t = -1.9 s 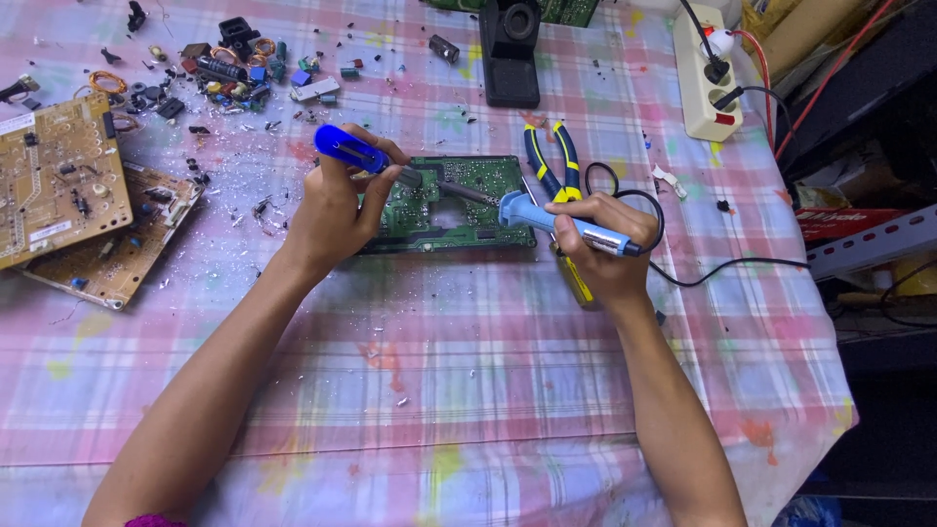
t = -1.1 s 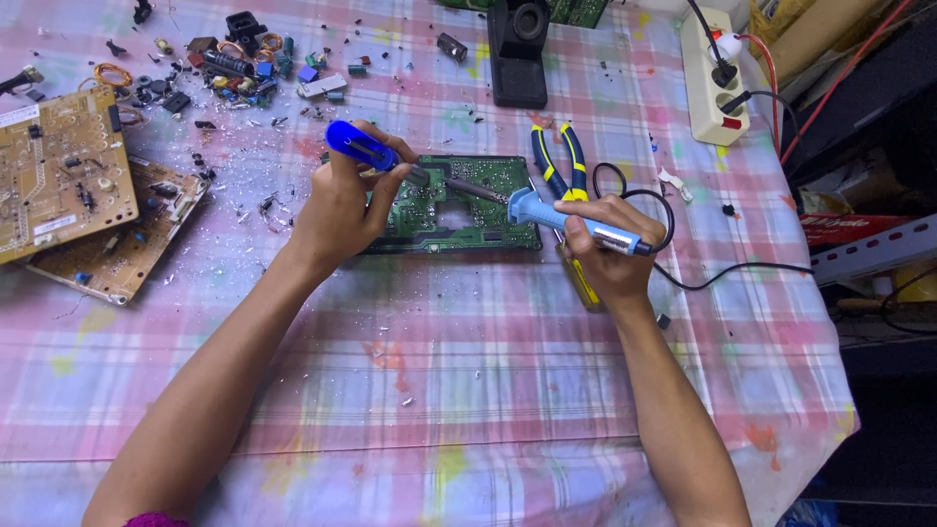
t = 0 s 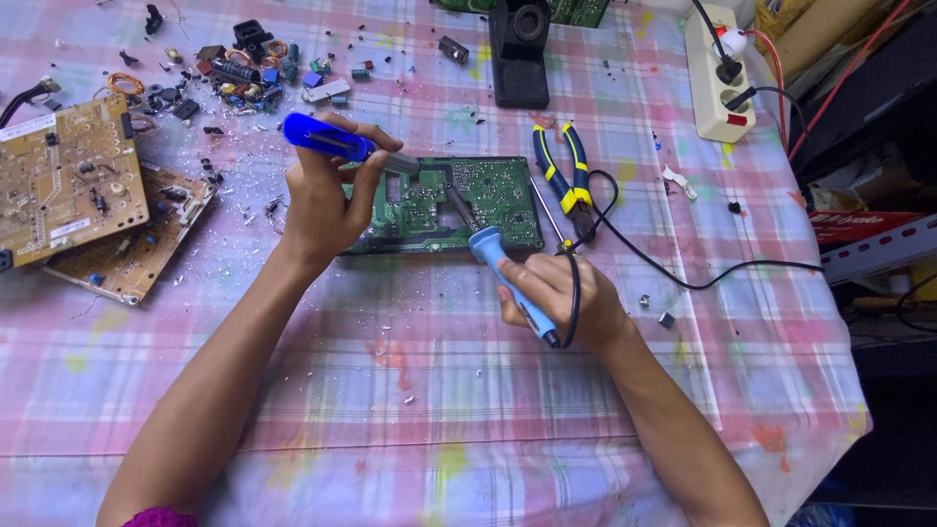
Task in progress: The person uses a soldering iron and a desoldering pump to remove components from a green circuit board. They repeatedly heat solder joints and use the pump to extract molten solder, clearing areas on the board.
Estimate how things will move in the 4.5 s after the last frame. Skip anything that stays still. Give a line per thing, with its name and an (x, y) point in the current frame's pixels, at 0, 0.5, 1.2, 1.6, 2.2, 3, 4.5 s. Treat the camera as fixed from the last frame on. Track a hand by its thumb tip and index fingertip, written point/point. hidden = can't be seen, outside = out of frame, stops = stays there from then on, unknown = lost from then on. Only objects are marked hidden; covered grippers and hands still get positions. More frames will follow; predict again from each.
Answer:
blue desoldering pump: (348, 146) (341, 145) (368, 158) stops
light blue soldering iron: (495, 259) (477, 275) (557, 192) stops
left hand: (379, 154)/(352, 131) (370, 148)/(343, 127) (401, 169)/(377, 147) stops
right hand: (504, 287)/(502, 269) (478, 312)/(477, 300) (583, 184)/(581, 182) (588, 179)/(584, 182) stops

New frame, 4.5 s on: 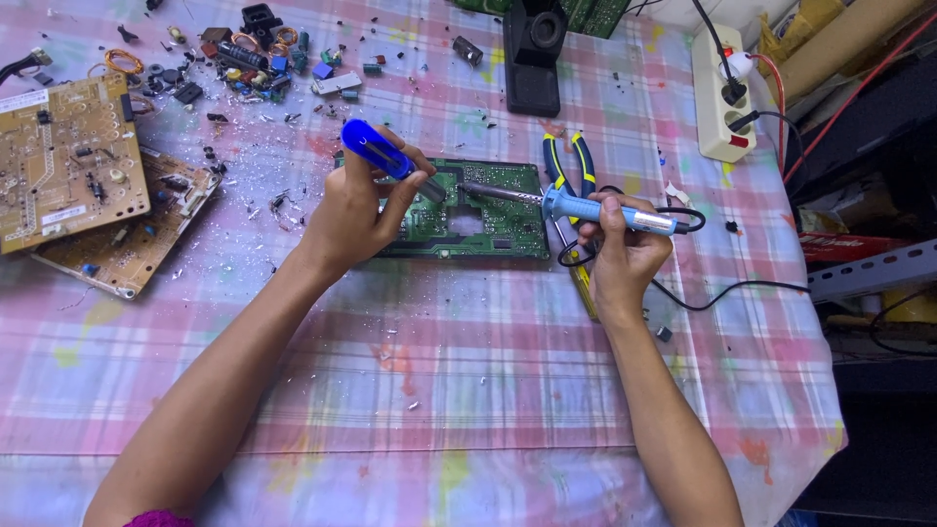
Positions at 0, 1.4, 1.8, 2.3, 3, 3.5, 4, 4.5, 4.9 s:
light blue soldering iron: (577, 206) (580, 207) (583, 209) (580, 207) (574, 194) (548, 160) (573, 177) (586, 185) (584, 188)
right hand: (609, 194)/(601, 199) (613, 193)/(605, 198) (616, 194)/(607, 199) (611, 194)/(603, 199) (604, 173)/(598, 186) (564, 126)/(567, 141) (601, 155)/(601, 167) (615, 166)/(605, 173) (613, 169)/(603, 176)

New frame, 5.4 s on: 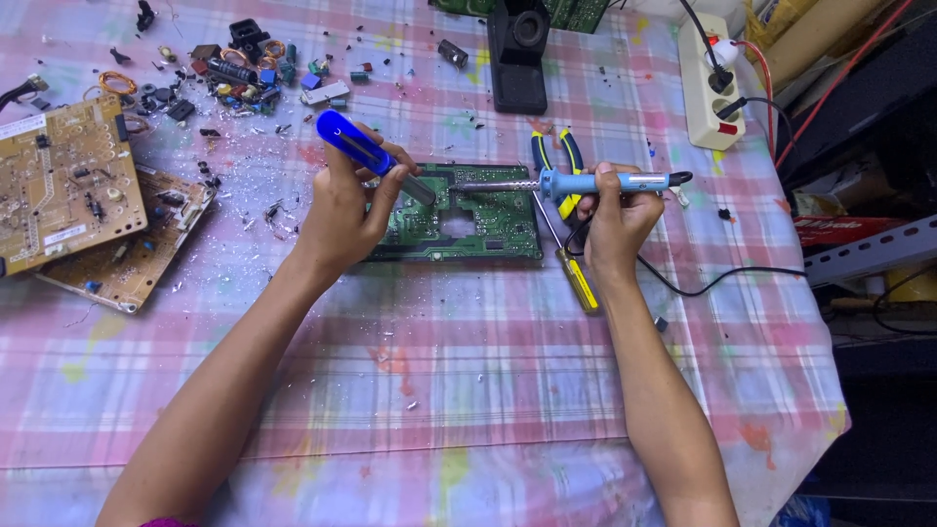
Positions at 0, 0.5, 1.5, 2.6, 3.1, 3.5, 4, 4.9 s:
light blue soldering iron: (572, 183) (557, 191) (551, 196) (567, 189) (563, 189) (564, 191) (561, 197) (537, 217)
right hand: (599, 162)/(590, 172) (583, 171)/(578, 184) (579, 178)/(573, 191) (600, 169)/(591, 179) (595, 169)/(585, 179) (599, 170)/(589, 181) (594, 179)/(585, 190) (549, 211)/(555, 217)

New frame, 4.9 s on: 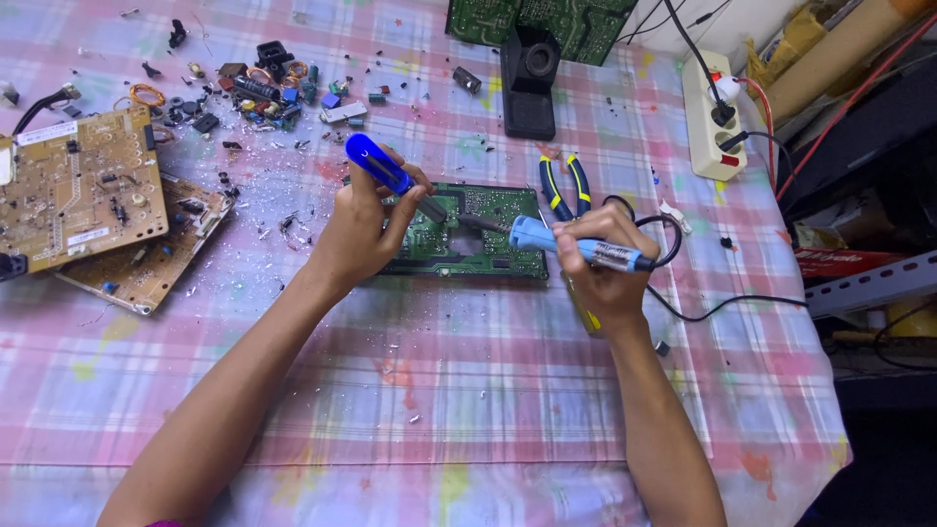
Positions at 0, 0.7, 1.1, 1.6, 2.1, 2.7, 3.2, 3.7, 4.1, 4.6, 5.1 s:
light blue soldering iron: (545, 239) (551, 229) (557, 231) (565, 224) (567, 219) (580, 208) (565, 217) (569, 224) (558, 231) (549, 218) (564, 217)
right hand: (557, 233)/(562, 239) (573, 221)/(573, 227) (582, 220)/(579, 226) (586, 210)/(586, 222) (599, 204)/(588, 213) (613, 187)/(601, 198) (580, 210)/(583, 211) (577, 240)/(580, 232) (567, 257)/(564, 247) (559, 225)/(563, 221) (590, 205)/(583, 205)

